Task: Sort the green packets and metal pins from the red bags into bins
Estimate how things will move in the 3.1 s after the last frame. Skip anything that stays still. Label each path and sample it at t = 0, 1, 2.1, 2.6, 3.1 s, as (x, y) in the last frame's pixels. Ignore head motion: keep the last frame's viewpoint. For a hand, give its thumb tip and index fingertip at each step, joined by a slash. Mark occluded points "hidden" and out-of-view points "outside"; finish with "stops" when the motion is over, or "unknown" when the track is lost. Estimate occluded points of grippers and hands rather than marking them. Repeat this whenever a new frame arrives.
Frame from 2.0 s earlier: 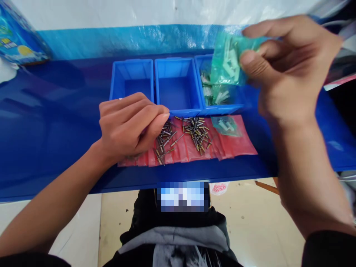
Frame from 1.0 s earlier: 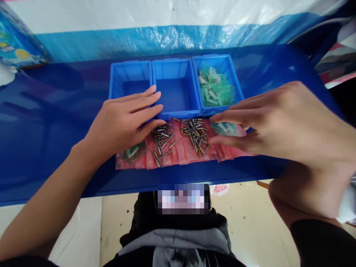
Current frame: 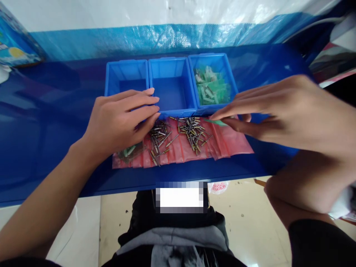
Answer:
green packet of white parts: hidden (178, 109) (165, 99) (230, 50) (211, 84)
left hand: (155, 116)/(161, 111) (154, 113)/(177, 103) (157, 105)/(160, 113) (164, 113)/(163, 137) (161, 110)/(159, 133)

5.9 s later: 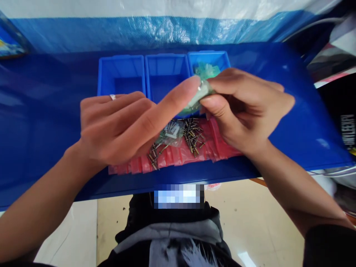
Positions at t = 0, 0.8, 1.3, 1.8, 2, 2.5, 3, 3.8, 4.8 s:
green packet of white parts: (196, 96) (185, 88) (200, 77) (198, 84) (212, 67) (205, 81) (205, 81) hidden hidden
green packet of white parts: (171, 133) (171, 133) (171, 133) (171, 133) (173, 133) (173, 133) (170, 127) (165, 96) (222, 54)
left hand: (155, 109)/(190, 89) (158, 102)/(157, 113) (156, 108)/(172, 86) (160, 112)/(164, 109) (176, 141)/(181, 128) (174, 141)/(176, 140) (169, 113)/(173, 95) (153, 100)/(156, 95) (140, 92)/(155, 85)
right hand: (205, 100)/(188, 92) (191, 103)/(184, 45) (202, 84)/(220, 15) (205, 72)/(209, 57) (211, 55)/(220, 43) (198, 94)/(199, 75) (179, 136)/(170, 126) (191, 114)/(189, 78) (224, 64)/(217, 51)

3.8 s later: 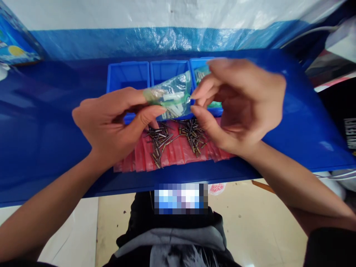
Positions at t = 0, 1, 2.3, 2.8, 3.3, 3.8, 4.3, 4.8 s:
green packet of white parts: (170, 96) (221, 60) (215, 70) stops
left hand: (158, 101)/(160, 97) (146, 94)/(159, 87) (148, 99)/(163, 97) (163, 116)/(166, 106) (159, 119)/(161, 114) (159, 119)/(163, 114) (156, 121)/(163, 116) (157, 122)/(163, 116)
right hand: (192, 113)/(190, 81) (223, 69)/(217, 58) (212, 80)/(208, 79) (203, 84)/(207, 86) (177, 139)/(169, 140) (188, 134)/(175, 134) (187, 126)/(188, 121) (183, 130)/(190, 125)

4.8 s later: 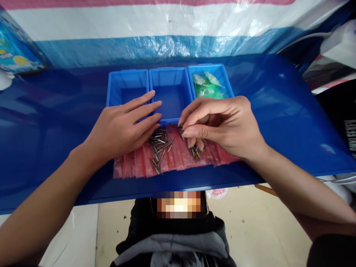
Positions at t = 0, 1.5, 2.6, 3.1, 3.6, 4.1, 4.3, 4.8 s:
metal pin: (181, 130) (170, 92) stops
metal pin: hidden hidden hidden (185, 132) (178, 127) (189, 117) (186, 98) (180, 97)
right hand: (182, 137)/(188, 133) (186, 143)/(178, 141) (187, 134)/(178, 133) (190, 134)/(177, 136) (187, 133)/(181, 135) (191, 120)/(193, 117) (192, 110)/(180, 86) (191, 124)/(186, 119)

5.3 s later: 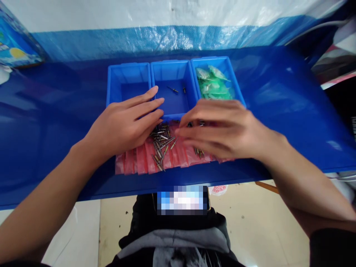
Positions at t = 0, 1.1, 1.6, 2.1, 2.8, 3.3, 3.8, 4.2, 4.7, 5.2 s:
metal pin: hidden hidden (167, 138) (182, 93) (170, 104) stops
metal pin: hidden hidden hidden hidden (176, 120) (173, 107) stops
metal pin: hidden hidden hidden hidden (178, 124) (180, 68) (174, 82) stops
metal pin: hidden hidden hidden hidden hidden hidden hidden (170, 138) (178, 121) hidden
right hand: (185, 141)/(179, 139) (178, 147)/(166, 145) (181, 136)/(171, 137) (199, 97)/(195, 93) (184, 125)/(178, 121) (207, 92)/(201, 73) (181, 138)/(174, 138) (174, 145)/(175, 144) (185, 120)/(181, 122) (171, 162)/(157, 163)

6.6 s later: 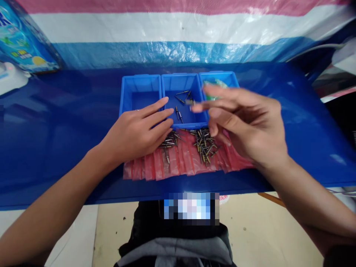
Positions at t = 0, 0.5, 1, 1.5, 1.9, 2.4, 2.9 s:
metal pin: hidden (173, 141) (189, 132) (186, 94) stops
metal pin: hidden hidden hidden hidden hidden (196, 129) (173, 95)
right hand: (207, 118)/(203, 93) (186, 145)/(176, 142) (194, 136)/(197, 138) (193, 138)/(183, 136) (194, 137)/(184, 136) (195, 138)/(195, 130) unknown

